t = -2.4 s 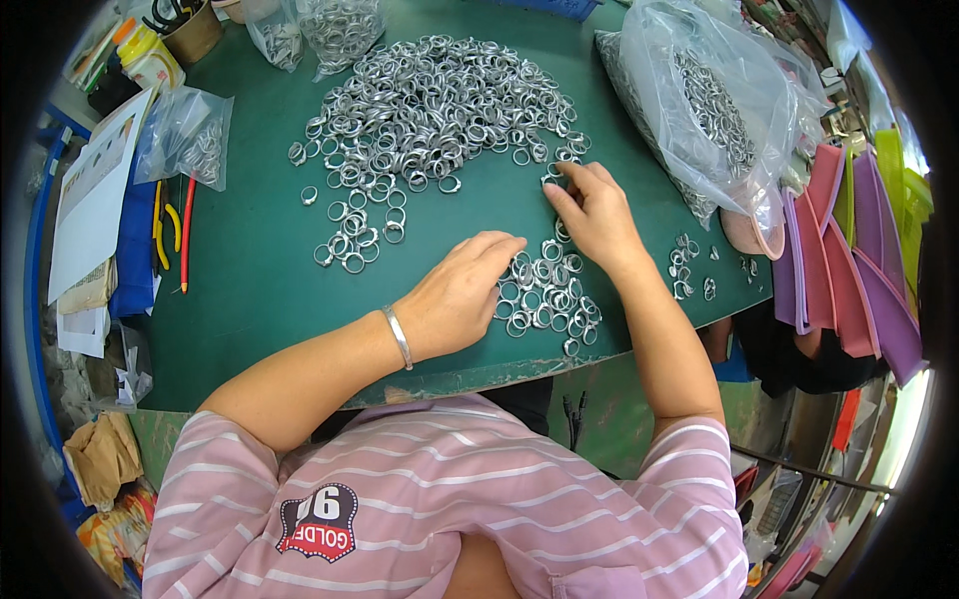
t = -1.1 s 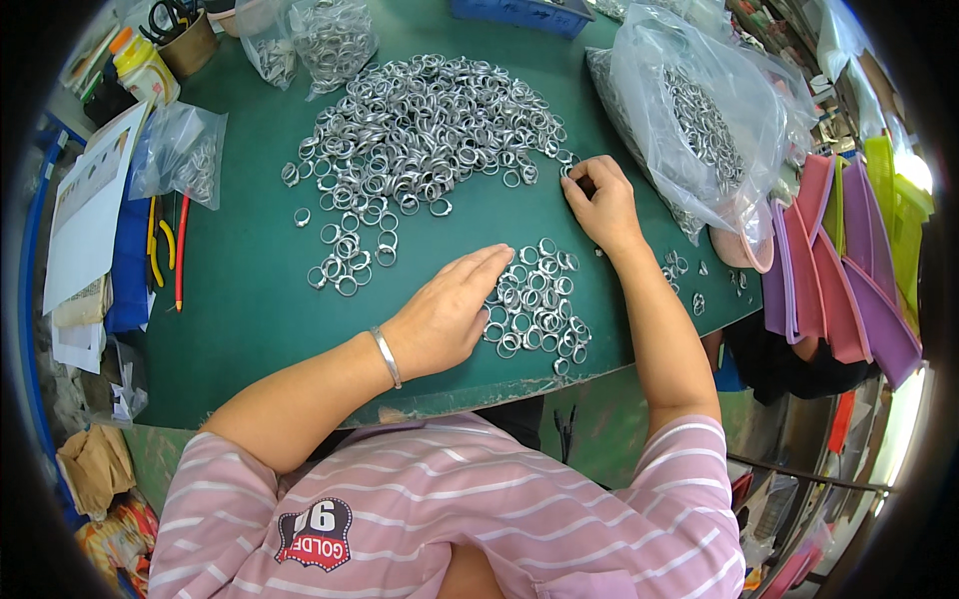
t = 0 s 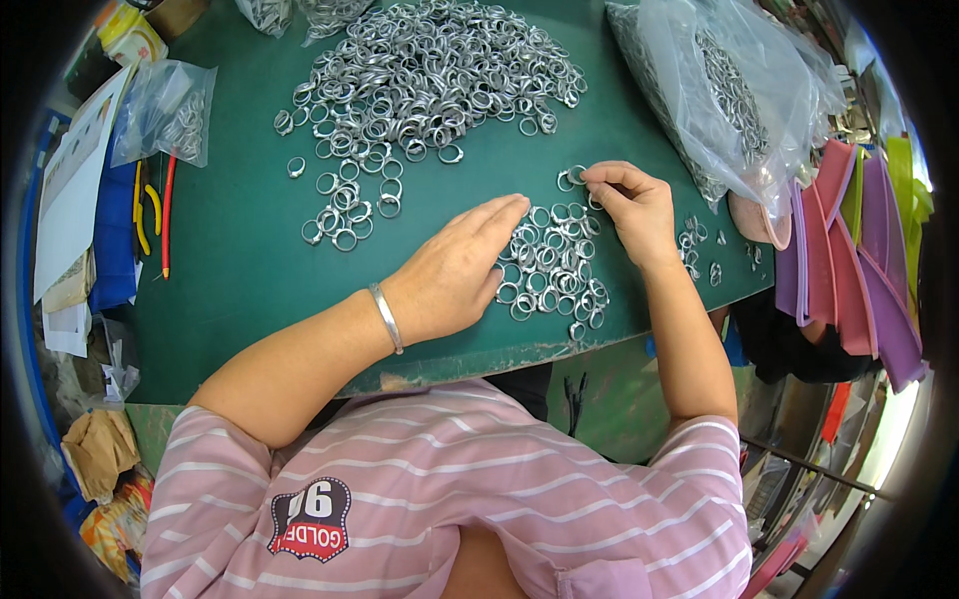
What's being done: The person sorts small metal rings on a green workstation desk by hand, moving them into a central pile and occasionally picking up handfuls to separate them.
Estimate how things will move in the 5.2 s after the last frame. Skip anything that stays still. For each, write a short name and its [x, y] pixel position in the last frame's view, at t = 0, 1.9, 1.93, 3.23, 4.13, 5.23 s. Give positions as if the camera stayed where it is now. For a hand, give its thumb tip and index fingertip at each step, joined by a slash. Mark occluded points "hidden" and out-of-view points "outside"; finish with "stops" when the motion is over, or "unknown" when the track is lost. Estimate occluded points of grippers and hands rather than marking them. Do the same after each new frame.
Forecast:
small cluster of silver rings: [574, 177] [582, 149] [582, 148] [545, 151] hidden hidden
right hand: [592, 183]/[584, 174] [587, 158]/[584, 138] [587, 158]/[583, 133] [551, 175]/[541, 141] [533, 107]/[534, 88] [424, 205]/[409, 193]

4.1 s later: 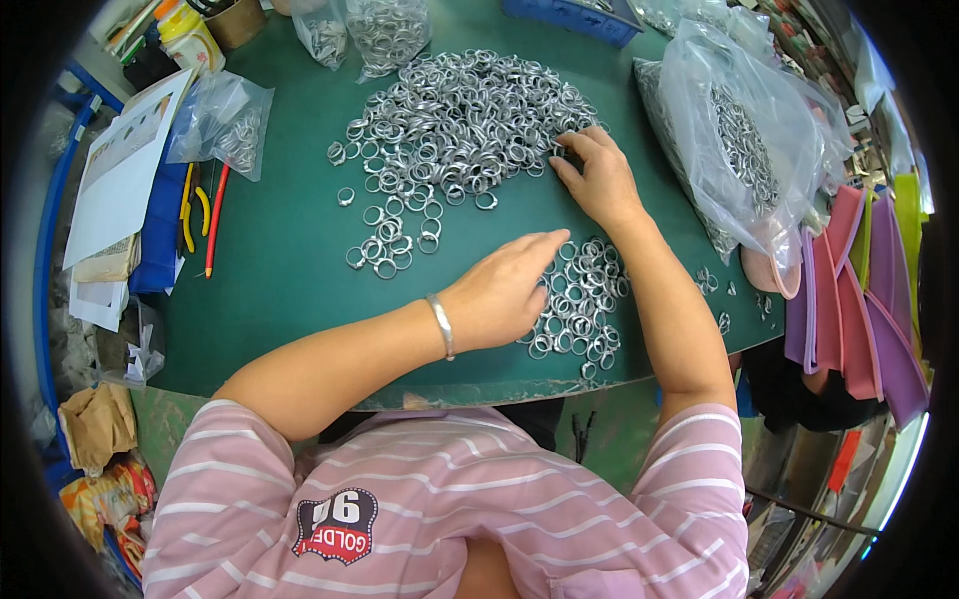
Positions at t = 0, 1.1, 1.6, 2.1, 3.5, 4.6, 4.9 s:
handful of silver rings: [581, 304] [581, 304] [581, 304] [581, 304] [581, 304] [579, 291] [596, 258]
silver ring: hidden hidden hidden [388, 268] [522, 264] hidden hidden
left hand: [538, 287]/[564, 230] [419, 257]/[421, 232] [408, 287]/[409, 251] [390, 288]/[388, 268] [502, 266]/[507, 254] [560, 336]/[590, 219] [606, 226]/[596, 202]
right hand: [560, 160]/[561, 141] [456, 244]/[444, 233] [471, 238]/[468, 228] [454, 318]/[452, 300] [544, 285]/[536, 266] [540, 330]/[587, 226] [558, 258]/[588, 215]

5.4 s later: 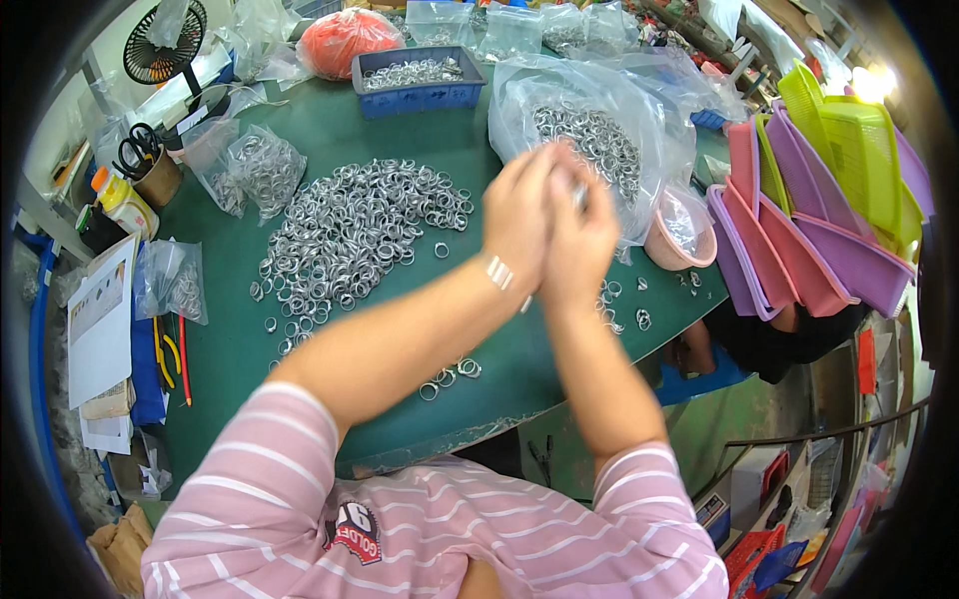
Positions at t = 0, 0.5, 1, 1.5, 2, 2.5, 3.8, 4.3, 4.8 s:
left hand: [544, 150]/[563, 144] [340, 131]/[361, 126] [268, 348]/[252, 331] [294, 359]/[287, 336] [292, 358]/[286, 332] [458, 378]/[460, 354] [288, 324]/[274, 296] [347, 366]/[337, 330] [379, 357]/[380, 348]
right hand: [548, 176]/[557, 158] [443, 408]/[408, 364] [421, 386]/[412, 371] [419, 363]/[436, 363] [536, 136]/[541, 127] [483, 363]/[475, 337] [493, 178]/[481, 168] [374, 353]/[354, 329] [393, 343]/[368, 314]

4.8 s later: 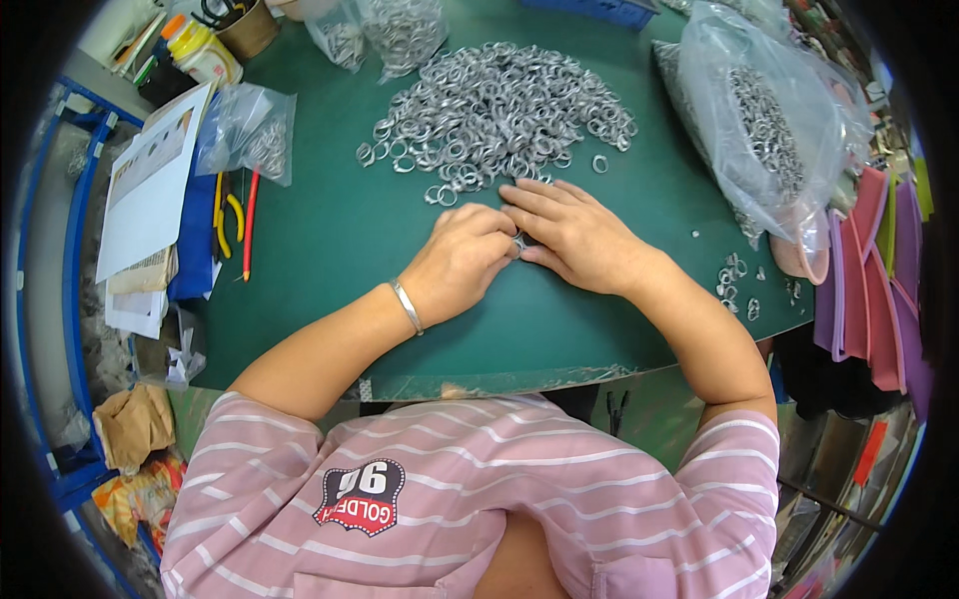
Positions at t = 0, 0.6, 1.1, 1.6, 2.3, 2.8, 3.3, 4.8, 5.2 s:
silver ring: hidden [553, 312] [554, 307] [563, 293] [537, 337] [523, 339] hidden hidden hidden
left hand: [503, 262]/[511, 252] [488, 291]/[494, 284] [503, 300]/[511, 288] [489, 311]/[496, 307] [448, 277]/[451, 263] [470, 309]/[475, 287] [514, 357]/[528, 336] [526, 290]/[549, 254] [526, 291]/[550, 251]
right hand: [526, 251]/[506, 210] [571, 304]/[567, 270] [554, 308]/[557, 293] [568, 291]/[562, 277] [549, 333]/[543, 315] [528, 300]/[522, 288] [538, 345]/[540, 321] [581, 283]/[578, 258] [598, 273]/[588, 249]

